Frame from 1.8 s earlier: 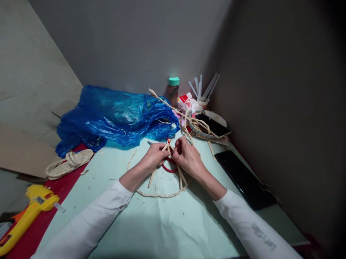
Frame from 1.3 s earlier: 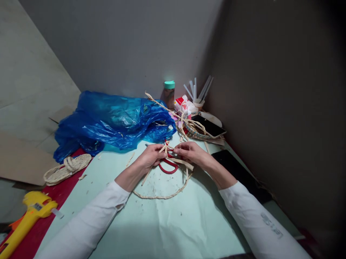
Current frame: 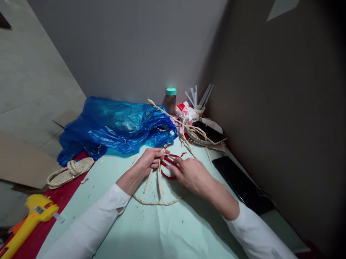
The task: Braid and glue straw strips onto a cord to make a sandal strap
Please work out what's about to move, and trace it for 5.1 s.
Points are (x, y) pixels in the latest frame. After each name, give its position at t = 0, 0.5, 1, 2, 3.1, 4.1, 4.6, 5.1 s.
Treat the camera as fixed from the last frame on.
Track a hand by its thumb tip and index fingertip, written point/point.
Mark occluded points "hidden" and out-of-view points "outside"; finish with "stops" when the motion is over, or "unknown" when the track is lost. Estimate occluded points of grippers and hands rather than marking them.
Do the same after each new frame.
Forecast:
braided bunch of straw strips: (161, 164) (163, 163) (161, 160) (161, 160) (168, 155) (161, 164) (163, 161) (163, 161)
right hand: (169, 167)/(174, 169) (163, 153)/(163, 148) (168, 154)/(167, 149) (167, 150)/(168, 157) (168, 150)/(169, 155) (169, 161)/(167, 160) (168, 151)/(166, 153) (168, 155)/(167, 163)

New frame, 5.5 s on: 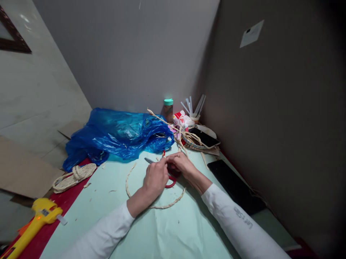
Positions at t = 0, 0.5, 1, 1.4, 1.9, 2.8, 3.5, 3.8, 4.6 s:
left hand: (166, 166)/(171, 167) (168, 156)/(167, 159) (166, 159)/(164, 164) (167, 159)/(164, 161) (163, 162)/(164, 162) (166, 155)/(162, 158) (168, 163)/(166, 167) (167, 162)/(165, 164) (164, 167)/(167, 174)
right hand: (166, 160)/(166, 166) (166, 157)/(164, 165) (168, 166)/(165, 169) (167, 155)/(167, 162) (167, 160)/(168, 167) (165, 155)/(164, 160) (171, 168)/(171, 171) (167, 168)/(165, 169) (166, 165)/(168, 175)

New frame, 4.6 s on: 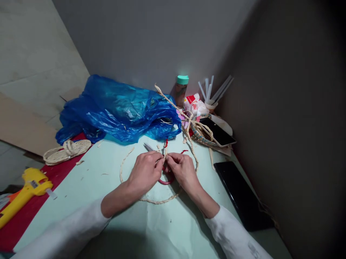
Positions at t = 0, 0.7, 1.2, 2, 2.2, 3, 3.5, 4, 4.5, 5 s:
braided bunch of straw strips: (165, 157) (168, 152) (172, 157) (163, 159) (164, 153) (167, 164) (172, 164) (166, 155) (167, 151) (173, 151)
left hand: (163, 161)/(165, 169) (165, 158)/(167, 166) (166, 156)/(166, 162) (168, 154)/(168, 157) (166, 154)/(166, 156) (171, 158)/(170, 167) (175, 163)/(175, 168) (169, 155)/(166, 150) (166, 156)/(167, 148) (169, 168)/(171, 169)
right hand: (166, 158)/(166, 169) (171, 152)/(167, 160) (170, 152)/(166, 160) (167, 159)/(165, 164) (162, 169)/(158, 172) (172, 150)/(169, 153) (177, 148)/(177, 155) (164, 156)/(164, 167) (168, 154)/(165, 159) (168, 156)/(172, 157)

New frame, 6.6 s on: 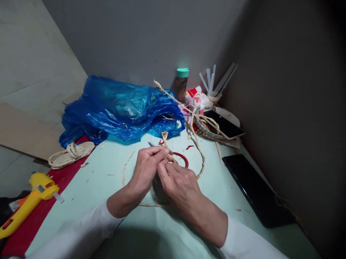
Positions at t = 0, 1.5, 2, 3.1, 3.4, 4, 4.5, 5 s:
braided bunch of straw strips: (167, 150) (172, 148) (176, 145) (173, 151) (169, 155) (166, 152) (166, 165) (176, 168)
left hand: (170, 150)/(171, 156) (171, 150)/(169, 143) (170, 153)/(171, 158) (177, 153)/(176, 156) (172, 153)/(169, 158) (167, 156)/(169, 162) (169, 160)/(162, 171) (177, 169)/(174, 181)

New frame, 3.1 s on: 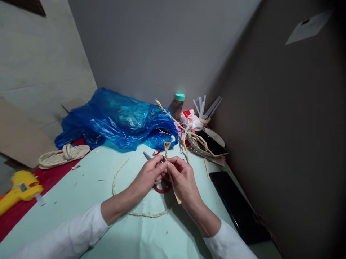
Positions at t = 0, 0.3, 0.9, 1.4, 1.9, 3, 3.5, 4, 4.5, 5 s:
braided bunch of straw strips: (167, 160) (162, 163) (160, 161) (158, 172) (167, 176) (165, 174) (164, 168) (173, 148) (175, 149) (184, 152)
left hand: (170, 162)/(168, 166) (165, 161)/(162, 167) (160, 164)/(161, 170) (161, 167)/(154, 178) (168, 177)/(164, 189) (167, 173)/(166, 184) (167, 168)/(165, 178) (179, 148)/(174, 146) (171, 150)/(171, 156) (176, 160)/(175, 165)
right hand: (166, 161)/(165, 164) (163, 165)/(163, 161) (160, 177)/(156, 178) (162, 163)/(167, 174) (169, 158)/(174, 175) (172, 155)/(173, 173) (172, 153)/(170, 166) (170, 150)/(169, 157) (179, 147)/(178, 160) (180, 149)/(176, 155)

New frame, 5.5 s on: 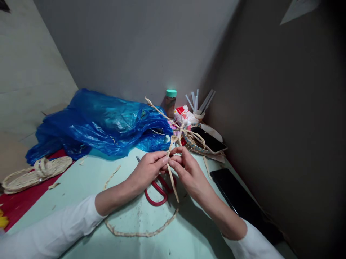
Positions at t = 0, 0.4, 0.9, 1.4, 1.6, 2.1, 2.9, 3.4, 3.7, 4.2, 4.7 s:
braided bunch of straw strips: (169, 156) (167, 153) (159, 150) (179, 166) (177, 167) (171, 159) (173, 155) (170, 158) (168, 159) (163, 153) (169, 157)
left hand: (173, 157)/(172, 164) (168, 157)/(166, 169) (165, 154)/(162, 160) (179, 171)/(181, 180) (179, 171)/(181, 179) (174, 162)/(172, 156) (170, 175)/(170, 180) (172, 157)/(172, 161) (169, 159)/(166, 169) (166, 158)/(163, 167) (171, 159)/(164, 168)
right hand: (171, 159)/(169, 156) (174, 165)/(172, 170) (164, 170)/(166, 180) (180, 150)/(181, 161) (183, 148)/(183, 160) (170, 159)/(169, 166) (170, 158)/(167, 161) (169, 158)/(163, 160) (171, 160)/(171, 157) (168, 171)/(163, 176) (171, 155)/(171, 162)

